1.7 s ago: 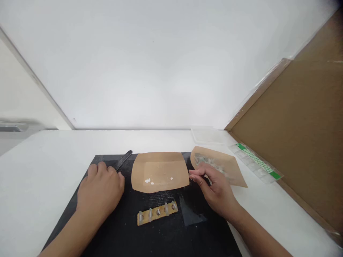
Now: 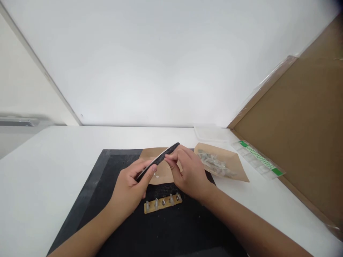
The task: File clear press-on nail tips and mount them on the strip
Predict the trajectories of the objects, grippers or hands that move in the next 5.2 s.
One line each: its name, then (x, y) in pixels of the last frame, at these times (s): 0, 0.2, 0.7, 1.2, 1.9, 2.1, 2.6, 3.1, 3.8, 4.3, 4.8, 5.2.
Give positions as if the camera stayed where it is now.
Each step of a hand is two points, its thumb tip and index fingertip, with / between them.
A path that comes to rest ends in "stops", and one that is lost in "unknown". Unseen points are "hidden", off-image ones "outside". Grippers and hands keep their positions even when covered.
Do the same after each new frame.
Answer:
clear press-on nail tip: (164, 157) (164, 156) (163, 157) (162, 159) (159, 159) (157, 163) (163, 156) (162, 154) (161, 157) (167, 153) (164, 159) (165, 160)
left hand: (155, 166)/(158, 162) (155, 165)/(160, 166) (154, 166)/(157, 174) (154, 166)/(157, 176) (152, 165)/(154, 179) (152, 166)/(151, 184) (152, 166)/(154, 179) (151, 166)/(156, 173) (151, 166)/(156, 172) (152, 168)/(159, 161) (154, 170)/(161, 156) (152, 167)/(157, 155)
right hand: (168, 157)/(170, 164) (168, 158)/(170, 167) (165, 159)/(168, 169) (164, 159)/(167, 168) (163, 158)/(167, 168) (162, 158)/(167, 168) (166, 156)/(168, 162) (164, 157)/(167, 165) (165, 157)/(168, 164) (168, 155)/(170, 157) (167, 162)/(168, 161) (167, 161)/(167, 162)

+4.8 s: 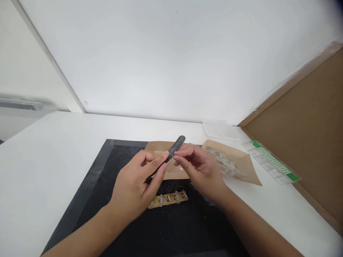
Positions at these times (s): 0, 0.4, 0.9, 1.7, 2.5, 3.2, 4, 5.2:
clear press-on nail tip: (173, 156) (174, 156) (172, 159) (170, 165) stops
left hand: (162, 166)/(169, 152) (159, 163)/(166, 150) (160, 163)/(167, 156) (163, 169)/(169, 163) (160, 169)/(166, 167) (162, 166)/(164, 150) (165, 168)/(173, 160) (162, 169)/(173, 162)
right hand: (177, 158)/(177, 157) (176, 158)/(176, 158) (176, 161)/(175, 160) (173, 164)/(176, 167) (173, 167)/(168, 167) (173, 165)/(177, 169) (173, 163)/(176, 167) (173, 163)/(177, 170)

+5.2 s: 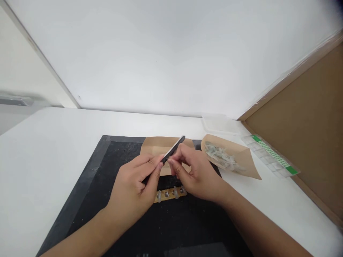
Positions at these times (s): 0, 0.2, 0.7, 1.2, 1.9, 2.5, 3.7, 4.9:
black nail file: (165, 159) (163, 160) (163, 159) (160, 152) (135, 147) stops
clear press-on nail tip: (168, 159) (168, 158) (168, 158) (172, 151) (177, 148) (167, 163) (166, 161) (171, 156)
left hand: (160, 164)/(171, 157) (160, 164)/(170, 156) (159, 164)/(170, 156) (155, 159)/(163, 151) (136, 148)/(136, 148) (162, 164)/(170, 160) (155, 164)/(169, 159) (160, 159)/(164, 159)
right hand: (171, 159)/(176, 166) (171, 157)/(176, 164) (172, 155)/(176, 163) (174, 150)/(178, 156) (180, 146)/(182, 156) (169, 163)/(172, 169) (169, 162)/(171, 167) (174, 158)/(176, 161)

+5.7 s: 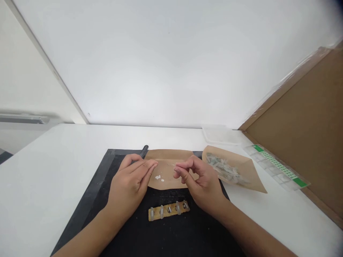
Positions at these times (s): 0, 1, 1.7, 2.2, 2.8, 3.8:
clear press-on nail tip: (174, 166) (180, 168) (178, 170) (176, 172) (176, 172) (172, 183)
left hand: (152, 167)/(158, 163) (154, 169)/(160, 167) (156, 170)/(160, 171) (150, 169)/(163, 159) (148, 171)/(167, 162) (168, 184)/(173, 181)
right hand: (177, 167)/(178, 172) (184, 169)/(185, 174) (181, 171)/(183, 176) (179, 172)/(181, 178) (178, 172)/(180, 178) (174, 182)/(175, 189)

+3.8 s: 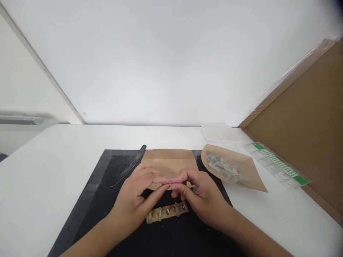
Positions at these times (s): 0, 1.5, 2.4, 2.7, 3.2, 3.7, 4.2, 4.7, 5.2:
clear press-on nail tip: (170, 185) (170, 189) (177, 180) (175, 176) (173, 185) (171, 189) (172, 193) (172, 199) (173, 200)
left hand: (165, 185)/(171, 183) (159, 189)/(168, 187) (153, 173)/(159, 173) (151, 172)/(158, 168) (163, 189)/(174, 182) (162, 188)/(169, 185) (161, 192)/(169, 187) (166, 198)/(169, 196) (165, 199)/(172, 198)
right hand: (171, 183)/(173, 190) (173, 187)/(175, 196) (178, 176)/(181, 187) (176, 175)/(179, 182) (171, 185)/(173, 192) (168, 195)/(176, 199) (170, 201)/(180, 199) (171, 203)/(180, 202) (166, 210)/(176, 195)

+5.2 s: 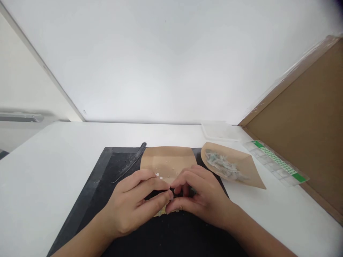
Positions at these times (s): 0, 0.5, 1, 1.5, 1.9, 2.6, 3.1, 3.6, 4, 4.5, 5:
clear press-on nail tip: (173, 196) (173, 196) (172, 198) (171, 198) (171, 198) (172, 200) (170, 205) (169, 205) (169, 205) (172, 193) (171, 195)
left hand: (165, 195)/(171, 194) (164, 196)/(167, 194) (164, 197)/(168, 192) (165, 200)/(170, 197) (164, 192)/(165, 186) (166, 197)/(163, 199) (161, 187)/(162, 186) (155, 184)/(165, 177) (155, 188)/(165, 181) (157, 183)/(165, 180) (163, 191)/(168, 190)
right hand: (166, 206)/(175, 191) (167, 202)/(174, 194) (166, 212)/(173, 197) (168, 209)/(176, 201) (166, 209)/(178, 197) (168, 222)/(173, 194) (168, 231)/(171, 203) (164, 227)/(170, 202) (164, 226)/(170, 202) (170, 205)/(172, 186) (168, 207)/(168, 190)

